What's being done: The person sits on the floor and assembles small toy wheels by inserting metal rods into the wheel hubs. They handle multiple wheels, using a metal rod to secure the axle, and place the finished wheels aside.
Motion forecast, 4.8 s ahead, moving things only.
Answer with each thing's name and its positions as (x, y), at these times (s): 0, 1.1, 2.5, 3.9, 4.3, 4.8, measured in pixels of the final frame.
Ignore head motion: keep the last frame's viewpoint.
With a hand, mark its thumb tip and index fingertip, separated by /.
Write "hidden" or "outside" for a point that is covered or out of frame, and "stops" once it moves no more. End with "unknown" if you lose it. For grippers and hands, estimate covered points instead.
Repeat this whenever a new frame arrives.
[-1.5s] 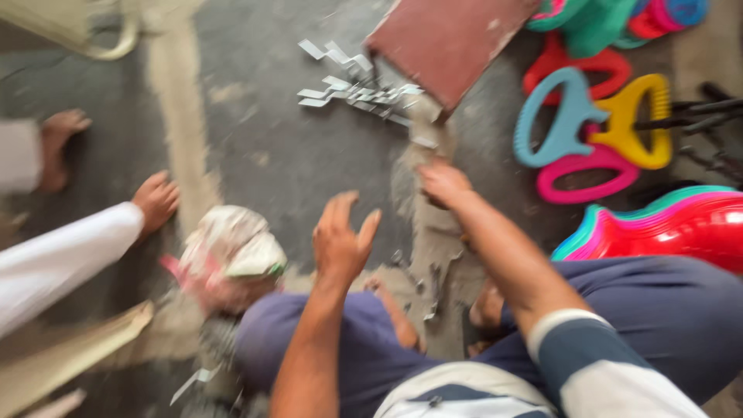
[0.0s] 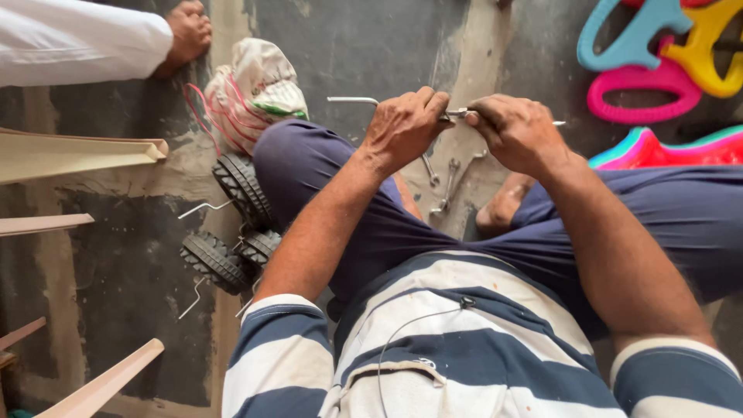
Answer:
bent metal axle rod: (453, 113) (448, 130) (449, 126) (436, 119) (425, 108) (446, 107)
left hand: (451, 123)/(441, 103) (444, 132)/(437, 117) (445, 136)/(437, 118) (451, 133)/(440, 121) (432, 117)/(422, 100) (445, 124)/(440, 67)
right hand: (469, 117)/(472, 107) (456, 131)/(461, 119) (458, 129)/(461, 132) (526, 114)/(527, 116) (550, 103)/(548, 92) (449, 109)/(455, 94)

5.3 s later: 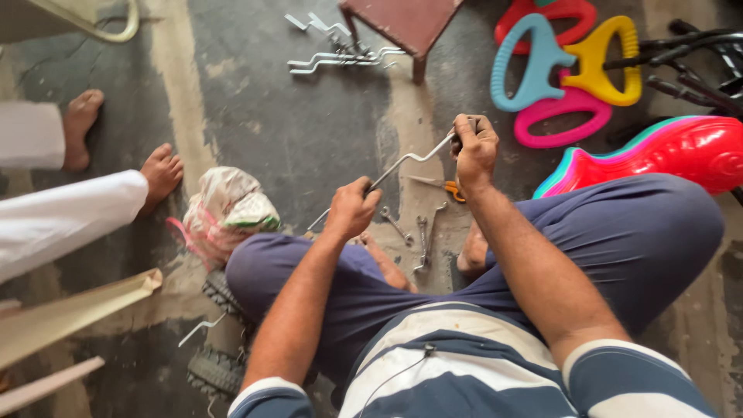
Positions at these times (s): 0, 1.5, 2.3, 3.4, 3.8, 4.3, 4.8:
bent metal axle rod: (381, 179) hidden (380, 172) (380, 172) (380, 172) (373, 146) (400, 138)
black toy wheel: hidden hidden hidden outside (540, 53) (269, 128) (310, 100)
left hand: (377, 189)/(371, 188) (473, 50)/outside (480, 53)/(464, 5) (511, 30)/outside (464, 87)/(473, 72) (267, 162)/(244, 156) (290, 146)/(277, 126)
right hand: (462, 118)/(462, 125) outside unknown

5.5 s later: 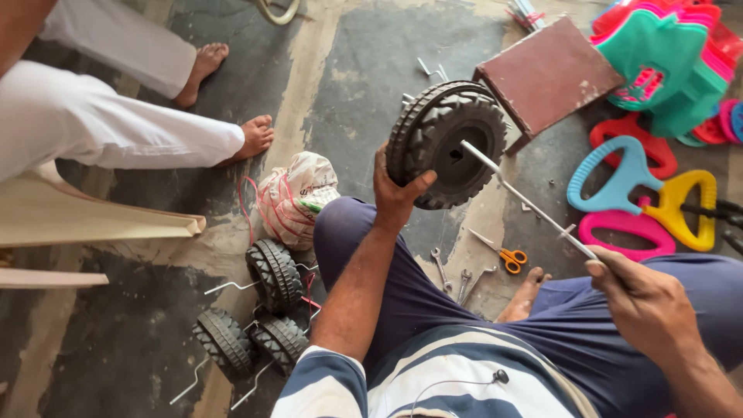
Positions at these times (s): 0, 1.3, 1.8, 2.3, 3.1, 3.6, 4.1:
bent metal axle rod: (534, 208) (520, 230) (508, 212) (507, 212) (487, 179) (454, 198) (446, 157)
black toy wheel: (448, 145) (479, 194) (496, 194) (495, 194) (485, 189) (474, 203) (429, 158)
left hand: (433, 176)/(405, 141) (477, 211)/(444, 168) (479, 207)/(456, 172) (484, 219)/(457, 171) (447, 202)/(420, 160) (478, 273)/(475, 205) (413, 177)/(409, 160)
right hand: (594, 271)/(594, 252) (565, 264)/(565, 254) (526, 240)/(528, 233) (513, 228)/(515, 220) (539, 201)/(541, 179) (503, 197)/(522, 164) (591, 144)/(597, 147)

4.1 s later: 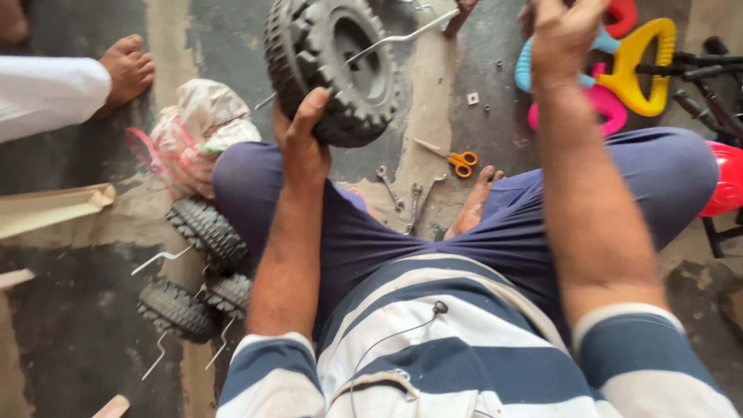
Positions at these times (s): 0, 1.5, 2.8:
bent metal axle rod: (352, 59) (393, 102) (407, 98)
black toy wheel: (333, 64) (379, 105) (388, 102)
small square metal washer: (472, 99) (507, 74) (522, 72)
left hand: (319, 96)/(310, 71) (335, 128)/(347, 102) (336, 121)/(360, 97)
right hand: outside/(540, 0) (513, 95)/(520, 81) (540, 81)/(544, 63)

